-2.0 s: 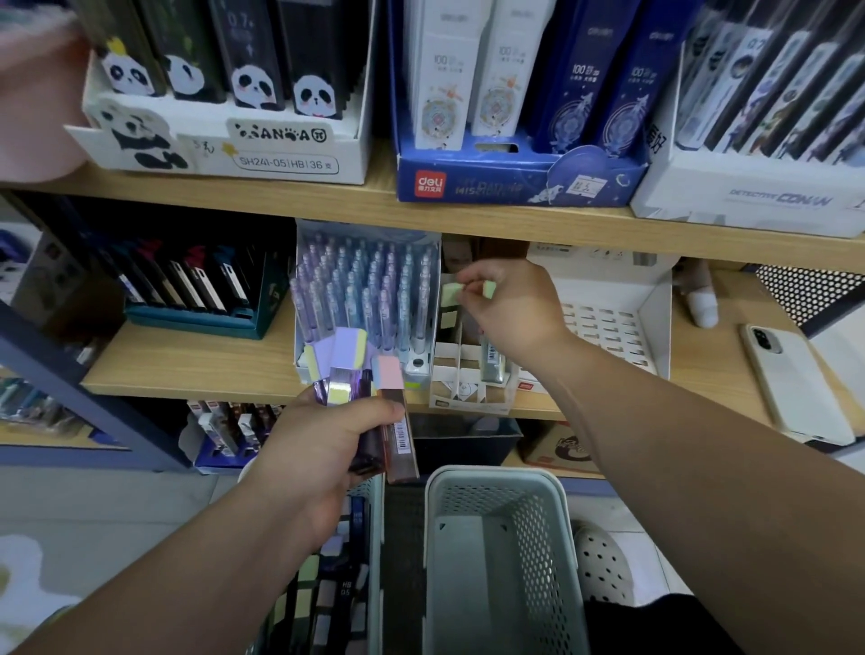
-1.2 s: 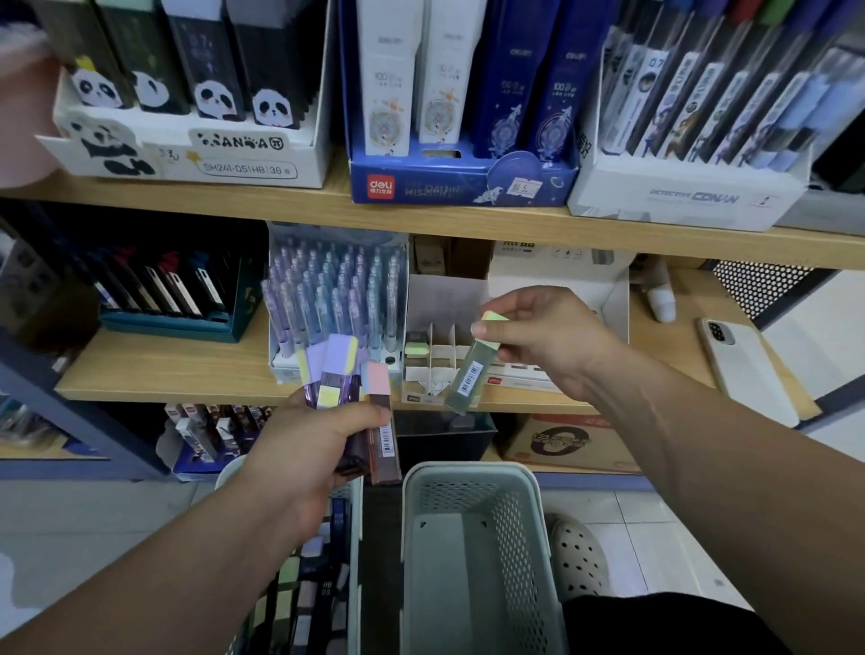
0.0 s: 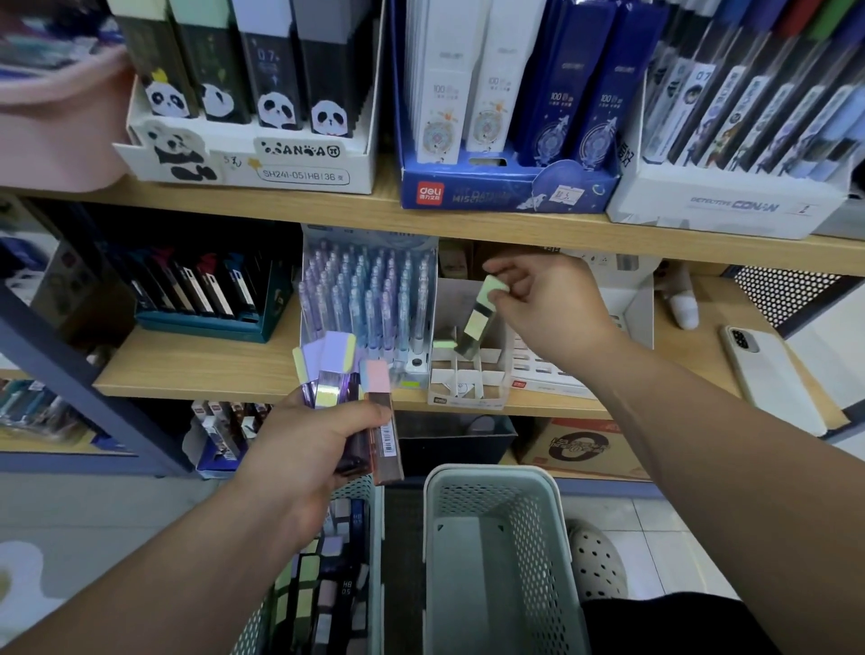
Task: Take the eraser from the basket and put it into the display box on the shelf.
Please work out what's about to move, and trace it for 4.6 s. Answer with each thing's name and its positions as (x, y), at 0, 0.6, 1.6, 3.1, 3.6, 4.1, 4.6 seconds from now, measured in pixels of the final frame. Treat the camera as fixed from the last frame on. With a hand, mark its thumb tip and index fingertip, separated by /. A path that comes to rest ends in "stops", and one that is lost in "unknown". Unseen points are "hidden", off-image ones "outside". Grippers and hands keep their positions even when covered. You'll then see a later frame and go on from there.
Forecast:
bunch of purple and pink erasers: (342, 400) (346, 400) (343, 399) (384, 398) stops
green-capped eraser: (478, 317) (462, 332) (448, 313) (450, 341) stops
pink-capped eraser: (383, 420) (389, 420) (383, 413) (505, 346) (500, 308) (482, 315) (476, 311)
left hand: (392, 418)/(374, 387) (394, 418)/(379, 389) (392, 415)/(377, 387) (439, 413)/(426, 398) (421, 414)/(426, 414) (418, 416)/(421, 411) (425, 413)/(425, 410)
right hand: (493, 291)/(484, 266) (481, 316)/(475, 305) (460, 297)/(450, 287) (507, 321)/(511, 319) (511, 293)/(510, 287) (489, 295)/(487, 292) (480, 313)/(481, 318)

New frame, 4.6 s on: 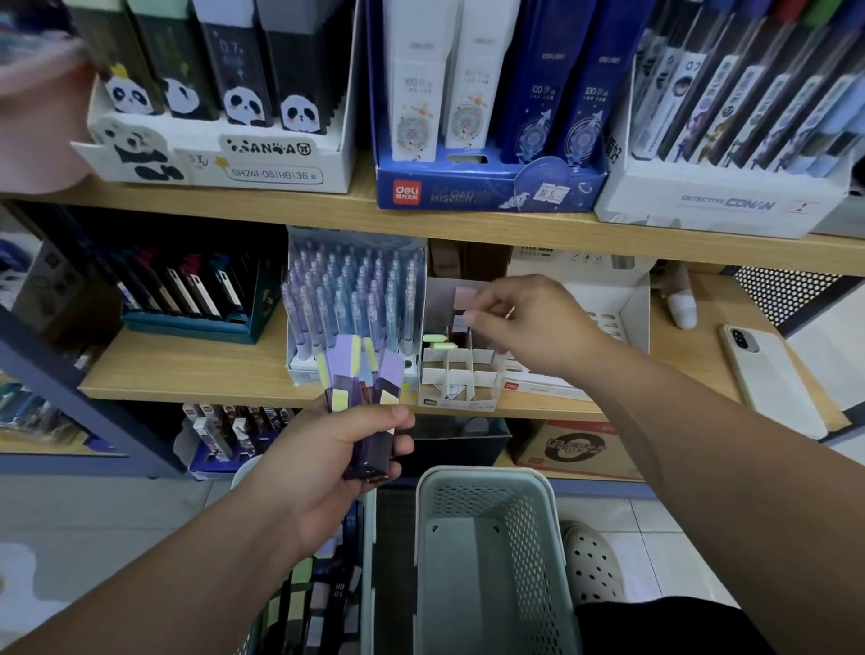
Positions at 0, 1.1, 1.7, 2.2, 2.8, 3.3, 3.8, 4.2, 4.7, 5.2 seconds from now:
bunch of purple and pink erasers: (362, 405) (379, 419) (383, 412) (371, 411) (364, 408) (387, 413) (394, 416) (376, 416) (374, 413) (386, 407)
pink-capped eraser: (461, 313) (466, 350) stops
purple-capped eraser: hidden (490, 379) (510, 308) (496, 312) (484, 328) (486, 357) stops
purple-capped eraser: hidden hidden hidden hidden hidden hidden (447, 397) (516, 313) (491, 329) (488, 349)
left hand: (408, 419)/(411, 415) (427, 418)/(423, 411) (431, 412)/(427, 405) (419, 414)/(415, 401) (412, 409)/(412, 400) (429, 419)/(429, 402) (436, 423)/(451, 403) (424, 414)/(421, 411) (418, 414)/(426, 400) (421, 409)/(436, 392)
right hand: (469, 314)/(470, 319) (514, 350)/(499, 333) (533, 297)/(528, 293) (511, 290)/(496, 291) (497, 309)/(496, 305) (492, 329)/(497, 337) (465, 361)/(449, 354) (540, 289)/(535, 279) (495, 318)/(488, 312) (473, 315)/(476, 324)

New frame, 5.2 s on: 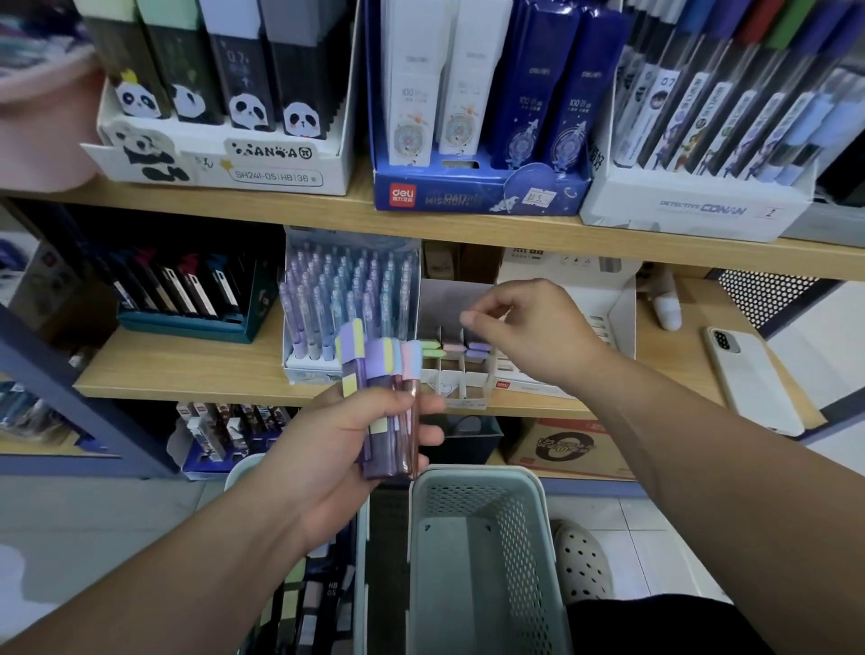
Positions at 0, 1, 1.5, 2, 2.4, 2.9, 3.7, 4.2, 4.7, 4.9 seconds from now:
bunch of purple and pink erasers: (381, 401) (352, 397) (346, 403) (368, 401) (351, 400) (342, 398) (353, 394) (344, 388) (364, 398) (361, 396)
pink-capped eraser: (411, 398) (463, 316) (454, 334) (457, 333) stops
pink-capped eraser: hidden (378, 399) (363, 404) (405, 399) (482, 295) (458, 319) (466, 323) stops
purple-capped eraser: hidden hidden hidden hidden (362, 411) (354, 409) (382, 399) (459, 327) (503, 293) (500, 306)
left hand: (415, 403)/(430, 388) (388, 385)/(397, 375) (382, 396)/(391, 384) (412, 402)/(422, 384) (393, 388)/(392, 386) (370, 387)/(380, 384) (383, 384)/(395, 374) (408, 380)/(402, 383) (363, 357)/(401, 382) (361, 364)/(396, 380)
right hand: (465, 315)/(468, 323) (472, 302)/(470, 298) (465, 324)/(454, 327) (413, 357)/(414, 360) (506, 271)/(504, 272) (465, 311)/(455, 311) (462, 304)/(449, 308) (484, 289)/(473, 294) (534, 261)/(518, 271) (525, 277)/(511, 288)

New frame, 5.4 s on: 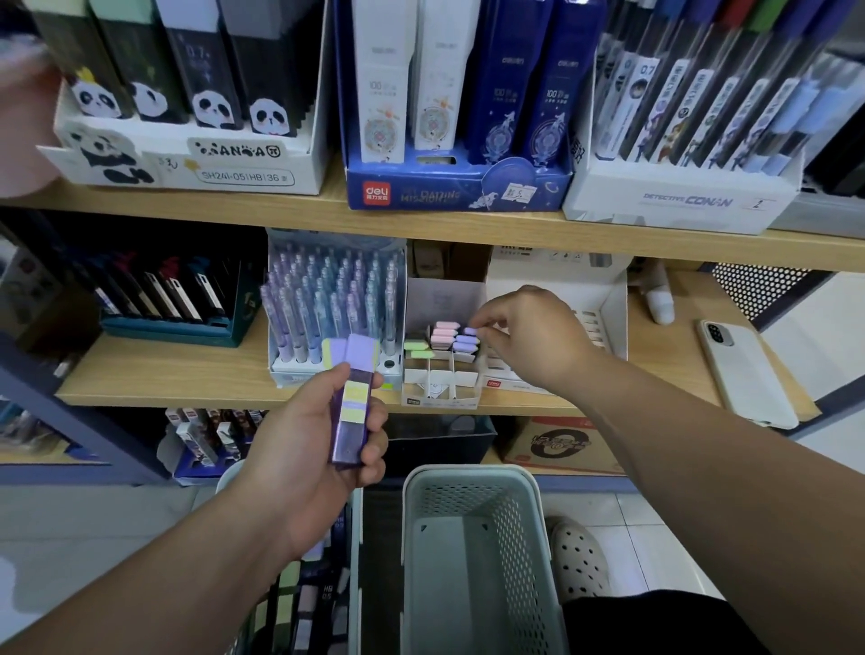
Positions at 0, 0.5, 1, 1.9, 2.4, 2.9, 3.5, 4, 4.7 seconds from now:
bunch of purple and pink erasers: (350, 398) (360, 383) (358, 402) (350, 401) (353, 400) (354, 400) hidden hidden hidden
purple-capped eraser: (354, 400) (384, 398) (501, 294) (478, 323) (471, 294) stops
purple-capped eraser: hidden hidden hidden hidden hidden hidden (392, 392) (481, 337) (474, 330)
left hand: (355, 366)/(387, 383) (386, 363)/(407, 381) (353, 359)/(406, 382) (343, 358)/(397, 382) (345, 357)/(398, 379) (350, 360)/(405, 379) (408, 389)/(417, 391) (399, 382)/(401, 394) (425, 389)/(411, 391)
right hand: (478, 323)/(466, 323) (409, 350)/(403, 341) (529, 267)/(525, 273) (462, 357)/(483, 267) (476, 309)/(470, 272) (480, 320)/(481, 281) (403, 362)/(405, 360) (497, 313)/(500, 315) (486, 313)/(485, 302)

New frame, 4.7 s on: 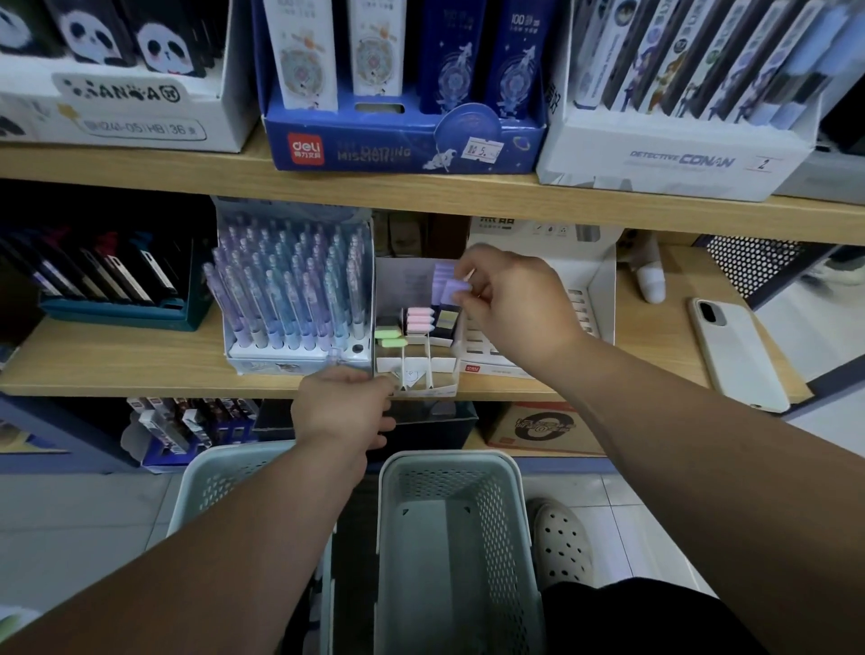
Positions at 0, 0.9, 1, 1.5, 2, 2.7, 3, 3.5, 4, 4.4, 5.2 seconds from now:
bunch of green-capped erasers: hidden (252, 582) (252, 582) (252, 582) (252, 582) (243, 578) (236, 587) (237, 591) (280, 580) (366, 553) (375, 558)
left hand: (397, 374)/(382, 377) (262, 415)/(259, 425) (181, 456)/(178, 470) (150, 604)/(145, 593) (147, 626)/(152, 617) (147, 628)/(157, 623) (148, 627)/(158, 619) (149, 627)/(154, 615) (145, 565)/(136, 568) (304, 593)/(293, 573) (293, 548)/(297, 552)
right hand: (461, 293)/(461, 280) (409, 343)/(413, 331) (367, 391)/(374, 382) (253, 570)/(259, 580) (253, 605)/(296, 575) (206, 582)/(249, 564) (210, 589)/(235, 572) (211, 590)/(214, 587) (271, 589)/(265, 560) (358, 563)/(350, 544) (366, 564)/(358, 544)

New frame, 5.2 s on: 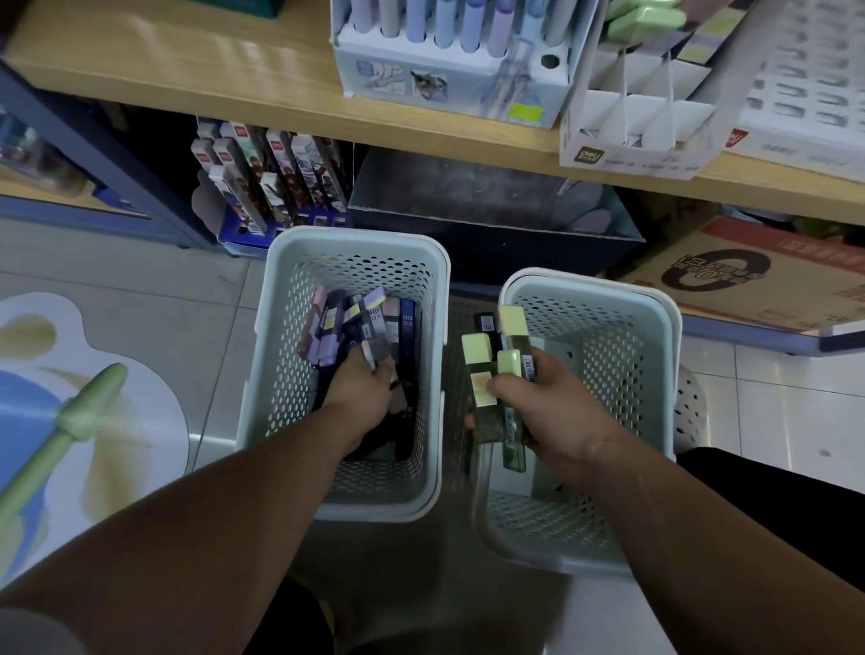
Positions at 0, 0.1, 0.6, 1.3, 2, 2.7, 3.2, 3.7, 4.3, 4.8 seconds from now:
bunch of green-capped erasers: (497, 381) (501, 376) (492, 367) (492, 367) (494, 371) (468, 330) (734, 259) outside (840, 118) outside
bunch of pink, blue and purple erasers: (351, 331) (349, 326) (350, 323) (355, 325) (355, 327) (380, 335) (539, 281) (596, 196) (632, 194) (593, 185)
left hand: (386, 355)/(388, 361) (367, 336)/(366, 338) (343, 338)/(318, 315) (364, 343)/(353, 344) (371, 349)/(360, 348) (406, 358)/(411, 330) (691, 332)/(673, 304) (792, 224)/(735, 262) (744, 253)/(660, 253) (797, 240)/(693, 192)
right hand: (485, 385)/(474, 363) (487, 377)/(477, 357) (478, 370)/(468, 347) (481, 370)/(470, 347) (484, 374)/(472, 351) (455, 344)/(443, 300) (743, 298)/(694, 192) outside (854, 90)/(782, 63) outside

